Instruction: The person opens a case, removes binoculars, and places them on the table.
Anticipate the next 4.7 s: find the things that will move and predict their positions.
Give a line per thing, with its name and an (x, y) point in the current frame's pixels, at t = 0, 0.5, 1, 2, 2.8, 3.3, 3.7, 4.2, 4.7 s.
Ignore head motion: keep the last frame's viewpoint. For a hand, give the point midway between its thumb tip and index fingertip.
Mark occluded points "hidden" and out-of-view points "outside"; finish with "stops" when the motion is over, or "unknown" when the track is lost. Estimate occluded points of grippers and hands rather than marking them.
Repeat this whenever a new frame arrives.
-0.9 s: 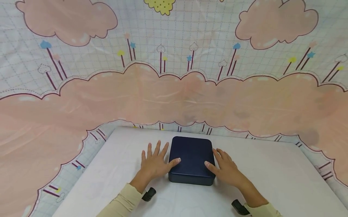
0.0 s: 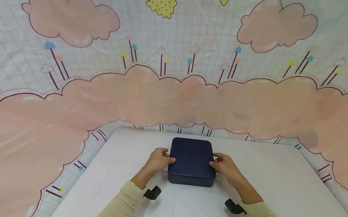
dark blue square case lid: (192, 157) (192, 157) (192, 157) (192, 157) (182, 154) (174, 154) (168, 154) (158, 154) (149, 154)
left hand: (168, 154) (169, 156) (169, 156) (170, 154) (159, 152) (150, 153) (144, 153) (133, 153) (124, 152)
right hand: (207, 159) (208, 159) (208, 160) (207, 158) (199, 157) (192, 156) (185, 157) (174, 155) (165, 155)

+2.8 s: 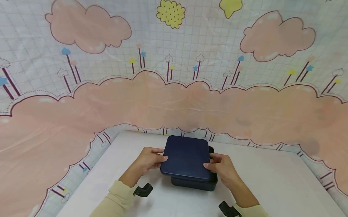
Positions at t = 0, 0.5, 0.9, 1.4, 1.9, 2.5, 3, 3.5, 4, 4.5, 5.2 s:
dark blue square case lid: (186, 157) (179, 157) (172, 157) (162, 156) (153, 156) (145, 159) (141, 160) (137, 161) (133, 165) (131, 168) (132, 170)
left hand: (163, 155) (155, 155) (149, 155) (139, 154) (130, 154) (123, 158) (119, 159) (115, 161) (112, 165) (111, 168) (109, 170)
right hand: (202, 160) (196, 159) (189, 159) (179, 157) (170, 157) (162, 159) (158, 161) (153, 163) (150, 167) (146, 170) (148, 172)

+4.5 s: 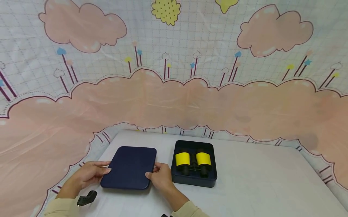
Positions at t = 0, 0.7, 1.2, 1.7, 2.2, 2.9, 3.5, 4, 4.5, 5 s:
left hand: (110, 168) (109, 169) (109, 169) (105, 166) (119, 162) (154, 158) (169, 153) (169, 158) (170, 161) (170, 161)
right hand: (145, 169) (147, 171) (146, 172) (148, 170) (154, 164) (174, 158) (185, 157) (188, 159) (187, 162) (186, 162)

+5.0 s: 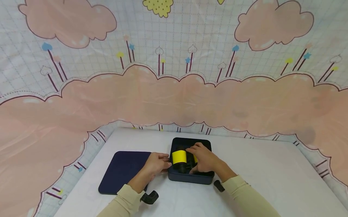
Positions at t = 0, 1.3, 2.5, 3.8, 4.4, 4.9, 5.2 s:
yellow and black binoculars: (190, 159) (191, 155) (200, 147) (219, 146) (230, 148) (235, 148) (237, 149)
right hand: (183, 161) (184, 156) (194, 148) (214, 147) (224, 149) (229, 149) (231, 150)

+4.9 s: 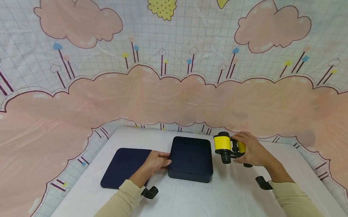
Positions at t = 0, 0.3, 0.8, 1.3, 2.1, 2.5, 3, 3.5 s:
yellow and black binoculars: (234, 147) (236, 148) (238, 150) (239, 152) (240, 154) (240, 155) (240, 157) (240, 158)
right hand: (228, 148) (230, 149) (232, 150) (233, 152) (234, 156) (234, 156) (234, 159) (234, 160)

